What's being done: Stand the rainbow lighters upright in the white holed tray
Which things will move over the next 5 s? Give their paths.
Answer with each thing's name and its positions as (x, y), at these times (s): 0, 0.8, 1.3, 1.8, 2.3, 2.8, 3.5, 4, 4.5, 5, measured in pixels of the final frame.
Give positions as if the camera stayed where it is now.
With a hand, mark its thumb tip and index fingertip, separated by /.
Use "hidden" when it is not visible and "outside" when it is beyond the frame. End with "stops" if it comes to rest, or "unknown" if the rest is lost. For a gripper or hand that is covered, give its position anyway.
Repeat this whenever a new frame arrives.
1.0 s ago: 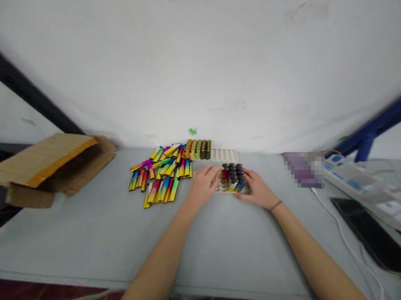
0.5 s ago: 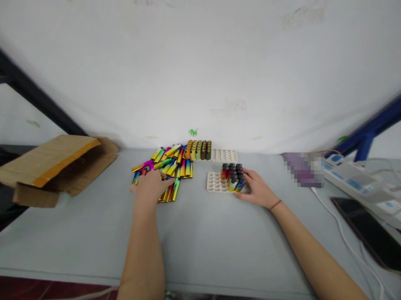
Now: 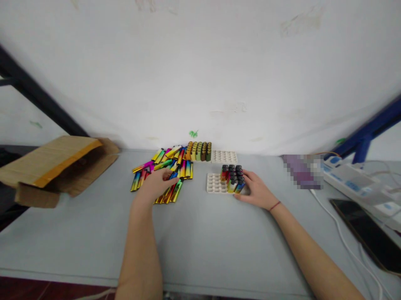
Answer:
blue and gold lighter: (172, 176) (187, 174) (198, 172) (198, 172) (214, 173) (223, 176) stops
green and gold lighter: (177, 191) (177, 191) (177, 191) (177, 191) (177, 191) (177, 191) (177, 188) (177, 186) (191, 178) (198, 166)

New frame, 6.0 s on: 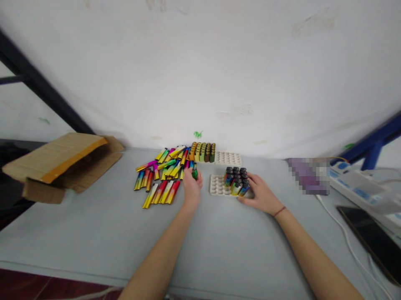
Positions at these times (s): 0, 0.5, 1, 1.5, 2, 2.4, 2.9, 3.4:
green and gold lighter: (195, 174) (196, 175) (194, 174) (215, 173) (226, 183) (226, 183) stops
left hand: (190, 165)/(195, 178) (193, 167)/(197, 178) (189, 166)/(197, 176) (218, 173)/(218, 169) (230, 186)/(231, 179) (229, 185)/(231, 179) (229, 186)/(230, 177) (225, 183)/(229, 180)

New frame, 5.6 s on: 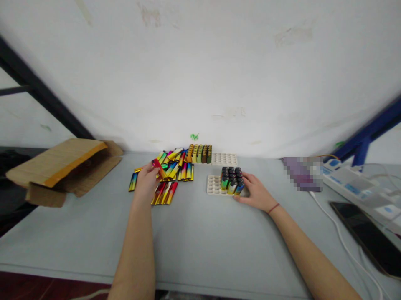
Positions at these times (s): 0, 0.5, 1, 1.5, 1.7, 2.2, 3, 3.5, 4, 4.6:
red and gold lighter: (159, 168) (198, 174) (194, 177) (189, 175) (191, 176) (196, 174) (222, 185) (225, 187) stops
silver and gold lighter: (149, 197) (149, 197) (149, 197) (149, 197) (149, 197) (149, 197) (149, 197) (149, 197) (153, 193) (156, 188)
left hand: (159, 169)/(160, 162) (196, 165)/(199, 163) (192, 165)/(195, 180) (184, 165)/(191, 178) (186, 164)/(193, 179) (193, 162)/(199, 170) (223, 188)/(227, 184) (223, 188)/(226, 182) (163, 177)/(159, 174) (163, 187)/(159, 188)

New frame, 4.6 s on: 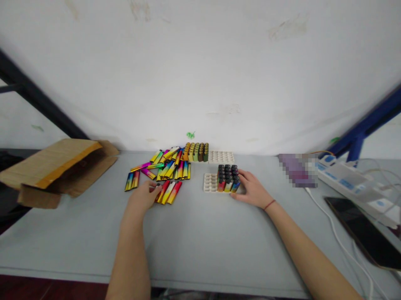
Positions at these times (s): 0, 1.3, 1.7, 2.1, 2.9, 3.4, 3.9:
silver and gold lighter: (152, 187) (192, 172) (191, 170) (187, 170) (191, 171) (201, 170) (212, 176)
left hand: (160, 186)/(156, 188) (190, 159)/(193, 176) (190, 162)/(194, 173) (183, 159)/(192, 171) (190, 165)/(193, 169) (208, 166)/(208, 166) (211, 169)/(213, 166)

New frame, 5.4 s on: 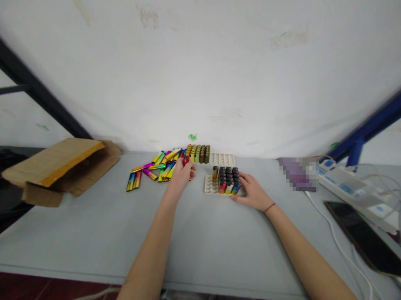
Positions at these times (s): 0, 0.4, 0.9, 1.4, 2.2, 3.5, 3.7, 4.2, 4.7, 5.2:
red and gold lighter: (186, 162) (190, 166) (196, 173) (194, 174) (196, 174) (215, 176) stops
silver and gold lighter: (168, 193) (168, 193) (168, 193) (168, 193) (168, 193) (168, 193) (168, 193) (170, 193) (171, 171) (196, 177)

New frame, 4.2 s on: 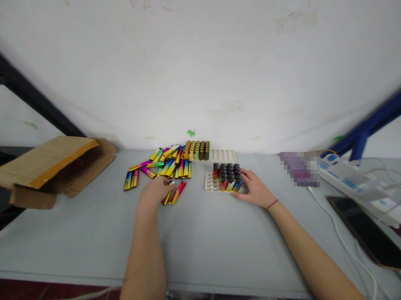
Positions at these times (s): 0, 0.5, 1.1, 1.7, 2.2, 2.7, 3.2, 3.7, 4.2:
silver and gold lighter: (169, 192) (170, 170) (198, 175) (199, 176) (196, 175) (195, 174) (200, 173) (209, 173) (215, 176)
left hand: (176, 184)/(171, 188) (170, 154)/(168, 160) (193, 157)/(201, 179) (195, 164)/(198, 180) (193, 165)/(198, 180) (192, 166)/(196, 179) (193, 161)/(201, 169) (207, 165)/(209, 165) (214, 173)/(216, 169)

